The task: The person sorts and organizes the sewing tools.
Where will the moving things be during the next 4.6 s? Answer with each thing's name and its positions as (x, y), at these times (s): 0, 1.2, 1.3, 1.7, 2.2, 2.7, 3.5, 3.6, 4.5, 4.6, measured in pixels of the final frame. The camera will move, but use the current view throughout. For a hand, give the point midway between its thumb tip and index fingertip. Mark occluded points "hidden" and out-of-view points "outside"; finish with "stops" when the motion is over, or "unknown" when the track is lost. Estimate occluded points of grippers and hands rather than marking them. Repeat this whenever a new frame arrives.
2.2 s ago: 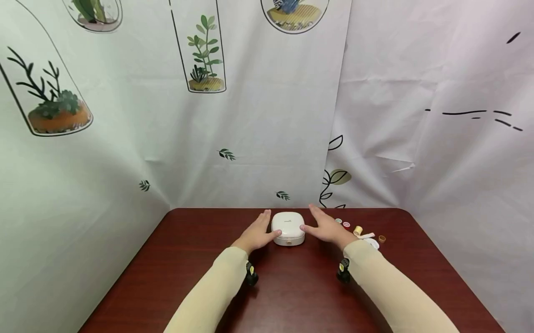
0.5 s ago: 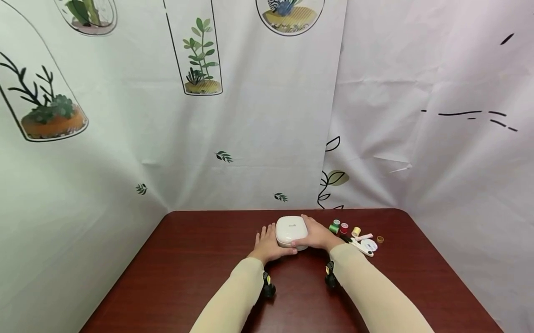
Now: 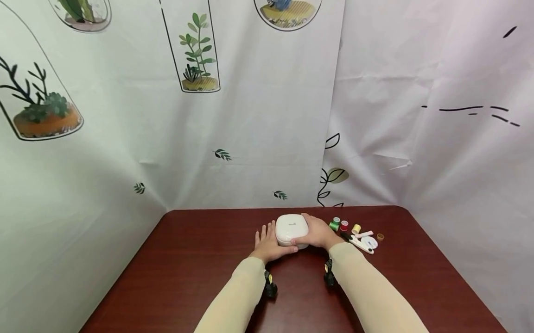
white sewing box hinged lid: (292, 226) (292, 222) (292, 221) (291, 216) (292, 213) (291, 209) (294, 206) stops
right hand: (293, 229) (293, 224) (293, 223) (294, 218) (297, 214) (298, 206) (303, 202) stops

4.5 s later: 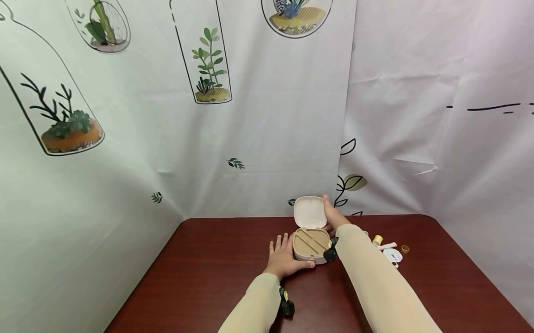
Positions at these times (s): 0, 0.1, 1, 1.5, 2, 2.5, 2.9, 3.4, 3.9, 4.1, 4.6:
left hand: (301, 249) (301, 249) (301, 249) (301, 249) (300, 247) (297, 240) (307, 240) (312, 246) (315, 249) (315, 248) (308, 241)
right hand: (321, 210) (321, 210) (322, 227) (315, 247) stops

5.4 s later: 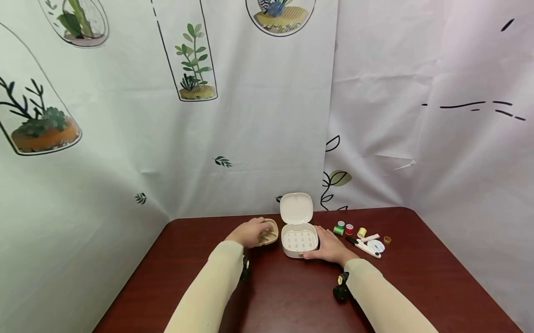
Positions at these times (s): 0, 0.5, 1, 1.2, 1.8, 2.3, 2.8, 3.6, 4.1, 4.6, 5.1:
left hand: (263, 239) (258, 248) (261, 238) (260, 236) (261, 231) (277, 228) (279, 234) (282, 238) (286, 242) stops

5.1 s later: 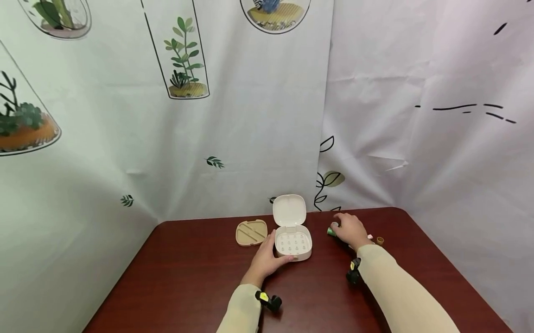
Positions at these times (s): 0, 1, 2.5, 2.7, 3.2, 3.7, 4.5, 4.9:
dark green thread spool: (335, 223) (325, 221) (285, 233) stops
right hand: (331, 222) (323, 218) (281, 234) (279, 236) (279, 236) (279, 235) (319, 223) (325, 232)

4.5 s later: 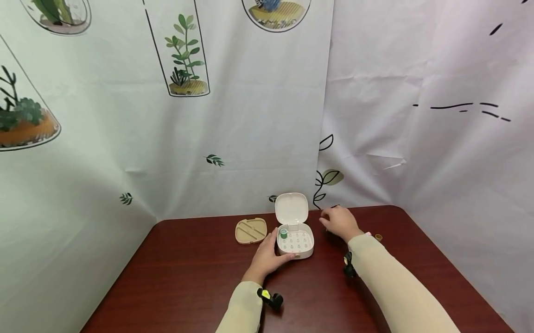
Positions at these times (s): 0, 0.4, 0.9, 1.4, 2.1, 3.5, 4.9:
light green thread spool: (330, 229) (330, 228) (329, 226) (325, 218) (308, 218) (290, 233) (285, 238)
right hand: (319, 221) (325, 229) (324, 229) (317, 221) (299, 220) (283, 237) (280, 241)

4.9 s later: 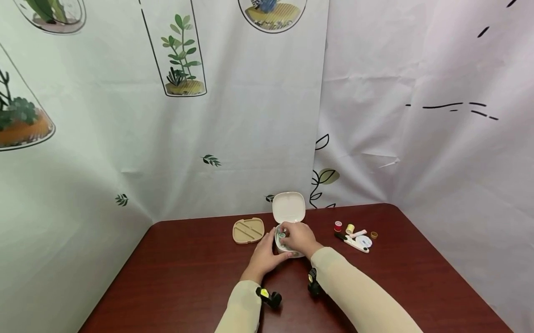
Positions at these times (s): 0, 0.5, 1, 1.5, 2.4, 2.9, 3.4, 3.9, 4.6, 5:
red thread spool: (338, 227) (338, 227) (338, 225) (338, 224) (325, 218) (303, 222) (293, 228) (290, 231) stops
right hand: (278, 240) (287, 229) (324, 215) (334, 224) (320, 219) (296, 223) (287, 230) (283, 234) (285, 235) (291, 226)

